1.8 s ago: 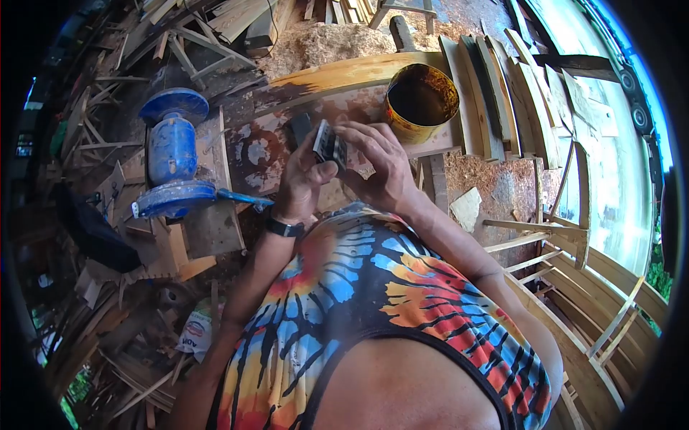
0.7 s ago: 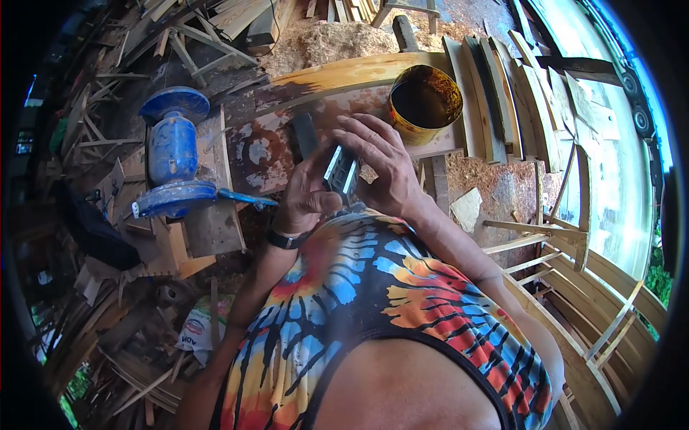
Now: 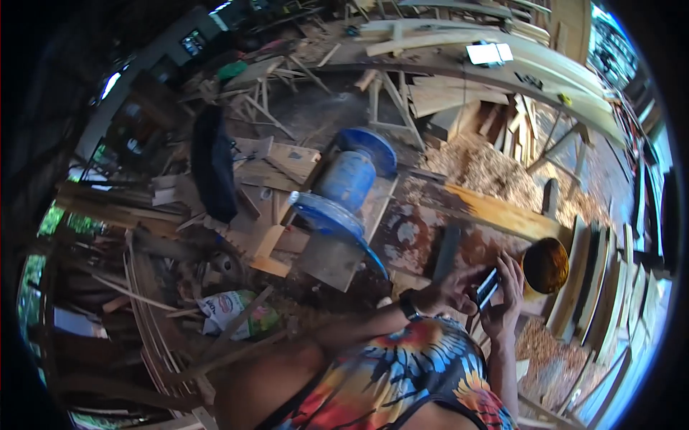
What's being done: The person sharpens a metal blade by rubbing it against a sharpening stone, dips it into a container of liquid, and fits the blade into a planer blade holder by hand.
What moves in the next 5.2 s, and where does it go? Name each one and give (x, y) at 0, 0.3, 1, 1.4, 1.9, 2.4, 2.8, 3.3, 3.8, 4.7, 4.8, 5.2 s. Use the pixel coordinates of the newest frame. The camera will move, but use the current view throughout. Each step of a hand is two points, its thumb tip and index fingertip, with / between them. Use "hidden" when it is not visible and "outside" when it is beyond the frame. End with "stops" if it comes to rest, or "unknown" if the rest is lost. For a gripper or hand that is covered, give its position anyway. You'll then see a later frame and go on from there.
left hand: (471, 310)/(492, 269) (470, 310)/(494, 263) (470, 307)/(492, 263) (469, 301)/(488, 264) (468, 300)/(488, 264) (468, 300)/(485, 267) (466, 303)/(484, 267) (466, 302)/(484, 269) (467, 298)/(483, 266) (475, 292)/(487, 267) stops
right hand: (481, 289)/(499, 260) (480, 288)/(499, 258) (483, 289)/(497, 257) (487, 287)/(497, 255) (485, 288)/(499, 257) (479, 297)/(488, 263) (476, 298)/(487, 266) (469, 301)/(485, 269) (471, 296)/(486, 268) stops

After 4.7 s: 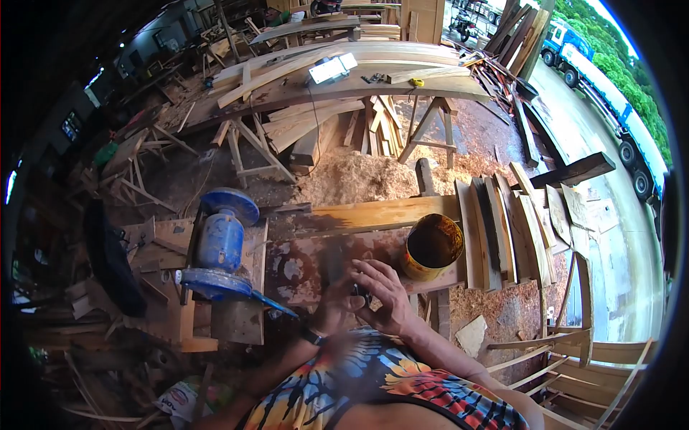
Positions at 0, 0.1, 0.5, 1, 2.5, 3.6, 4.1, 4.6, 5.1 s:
left hand: (359, 302)/(366, 274) (360, 301)/(366, 274) (362, 302)/(369, 277) (359, 286)/(367, 266) (359, 288)/(369, 273) (354, 287)/(368, 277) (352, 288)/(368, 276) stops

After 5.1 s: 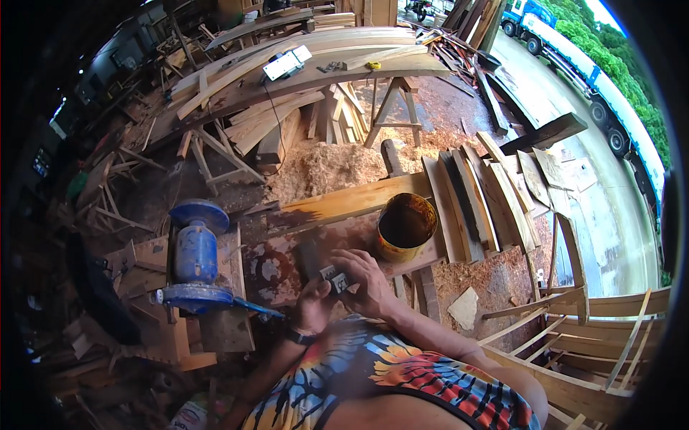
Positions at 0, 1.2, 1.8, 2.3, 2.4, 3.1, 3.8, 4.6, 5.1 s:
left hand: (324, 284)/(340, 265) (314, 283)/(334, 262) (316, 285)/(334, 263) (317, 284)/(336, 263) (316, 284)/(337, 263) (317, 284)/(336, 265) (315, 280)/(339, 263) stops

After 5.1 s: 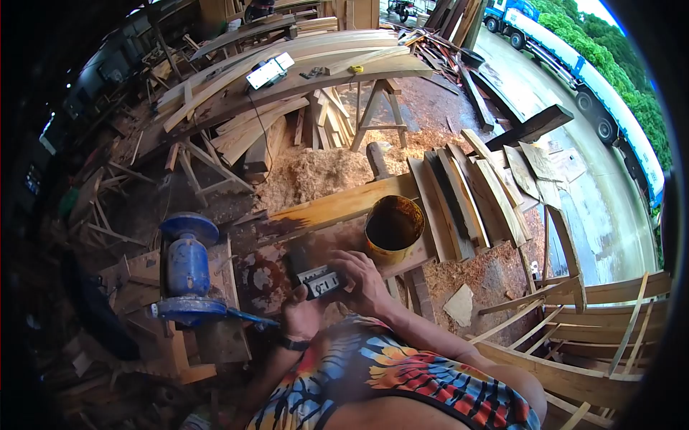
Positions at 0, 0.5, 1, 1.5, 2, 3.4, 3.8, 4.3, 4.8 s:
metal planer blade holder with blades: (320, 282) (320, 283) (320, 282) (322, 281) (323, 281) (337, 286) stops
left hand: (299, 288)/(324, 267) (299, 290)/(322, 268) (297, 289)/(321, 267) (304, 286)/(324, 268) (305, 284)/(324, 267) (325, 284)/(336, 275) stops
right hand: (335, 292)/(332, 259) (334, 293)/(332, 261) (335, 290)/(332, 259) (333, 293)/(327, 259) (330, 294)/(328, 259) (326, 305)/(324, 268) (330, 300)/(325, 263) stops

